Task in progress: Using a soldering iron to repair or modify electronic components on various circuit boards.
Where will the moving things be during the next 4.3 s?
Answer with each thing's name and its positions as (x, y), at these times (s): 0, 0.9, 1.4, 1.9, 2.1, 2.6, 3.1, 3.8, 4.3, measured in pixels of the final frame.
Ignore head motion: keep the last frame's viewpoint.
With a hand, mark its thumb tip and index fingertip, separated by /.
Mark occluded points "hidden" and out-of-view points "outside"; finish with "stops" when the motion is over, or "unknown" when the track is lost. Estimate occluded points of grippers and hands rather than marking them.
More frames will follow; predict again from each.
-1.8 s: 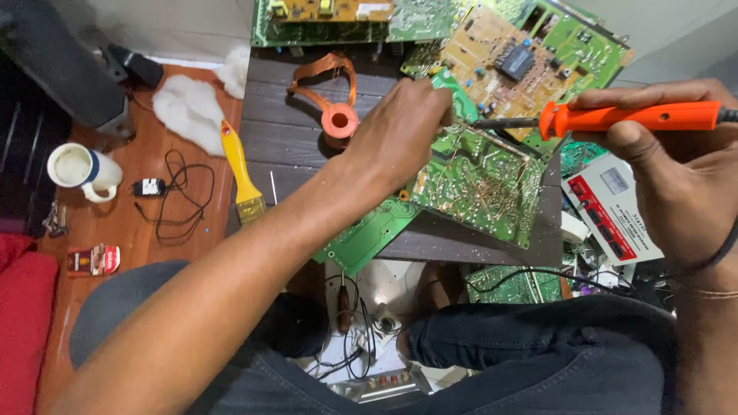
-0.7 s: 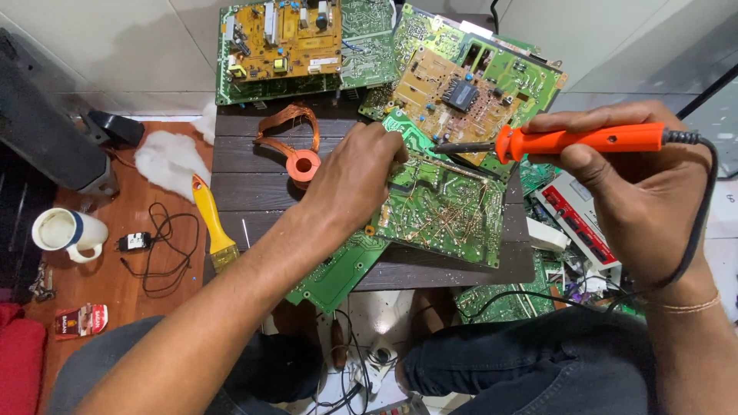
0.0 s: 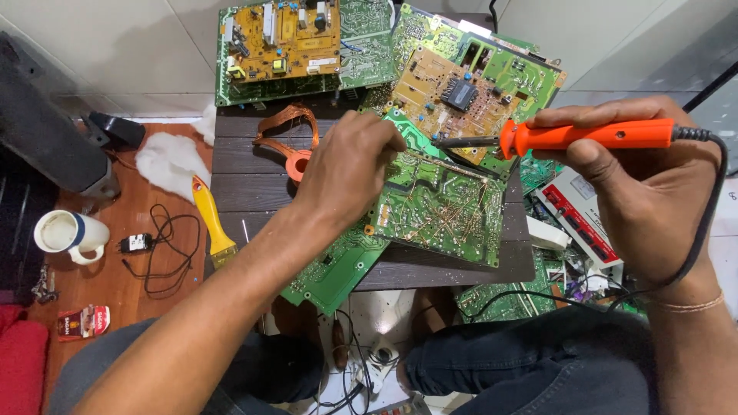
orange soldering iron: (562, 137) (554, 141) (525, 154) (518, 155) stops
left hand: (391, 151)/(400, 153) (390, 160)/(381, 162) (368, 157)/(381, 161) (372, 157)/(380, 165) (373, 157)/(383, 165) (375, 157)/(383, 164) (372, 160)/(383, 167) (372, 159)/(385, 166) (355, 164)/(379, 161)
right hand: (569, 137)/(574, 116) (555, 143)/(560, 121) (525, 156)/(528, 135) (518, 157)/(523, 135) (516, 157)/(520, 137) (517, 154)/(516, 140) stops

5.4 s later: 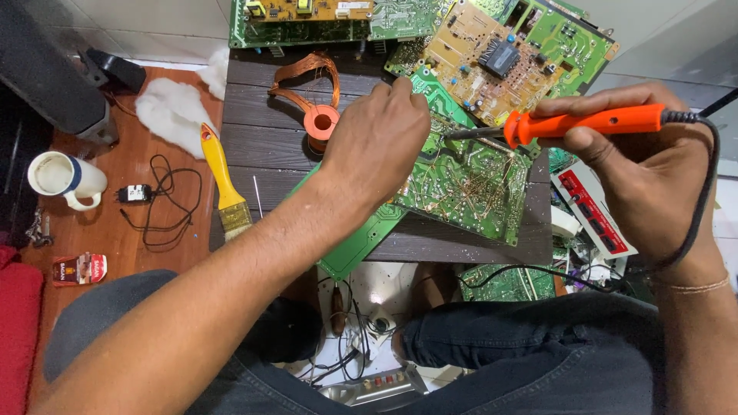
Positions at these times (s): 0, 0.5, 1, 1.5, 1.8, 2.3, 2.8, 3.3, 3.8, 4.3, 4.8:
left hand: (378, 129)/(401, 122) (384, 131)/(403, 121) (382, 140)/(405, 118) (382, 141)/(404, 119) (382, 140)/(404, 117) (384, 131)/(404, 115) (383, 136)/(403, 115) (383, 137)/(405, 114) (407, 124)/(406, 112) (410, 118)/(401, 118) (405, 124)/(400, 119)
right hand: (561, 125)/(570, 106) (554, 143)/(565, 117) (564, 138)/(568, 116) (557, 142)/(562, 116) (560, 135)/(564, 116) (559, 132)/(561, 113) stops

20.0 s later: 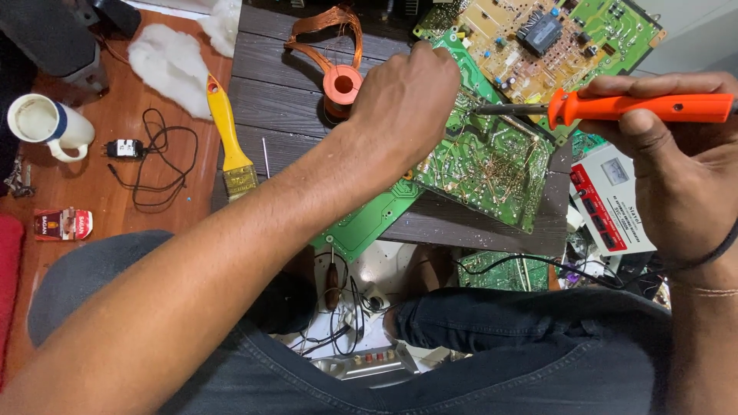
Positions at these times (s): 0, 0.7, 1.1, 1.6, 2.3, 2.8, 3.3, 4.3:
orange soldering iron: (612, 108) (613, 109) (608, 111) (608, 109) (605, 108) (662, 85) (681, 89) (620, 106)
left hand: (413, 98)/(429, 82) (416, 100)/(428, 85) (416, 99)/(427, 86) (418, 96)/(429, 84) (419, 97)/(429, 83) (438, 93)/(429, 82) (444, 98)/(427, 85) (437, 99)/(423, 97)
right hand: (631, 115)/(637, 87) (629, 108)/(624, 84) (626, 116)/(632, 88) (627, 112)/(633, 86) (625, 115)/(631, 87) (715, 92)/(708, 70) (720, 89)/(716, 64) (627, 100)/(629, 85)

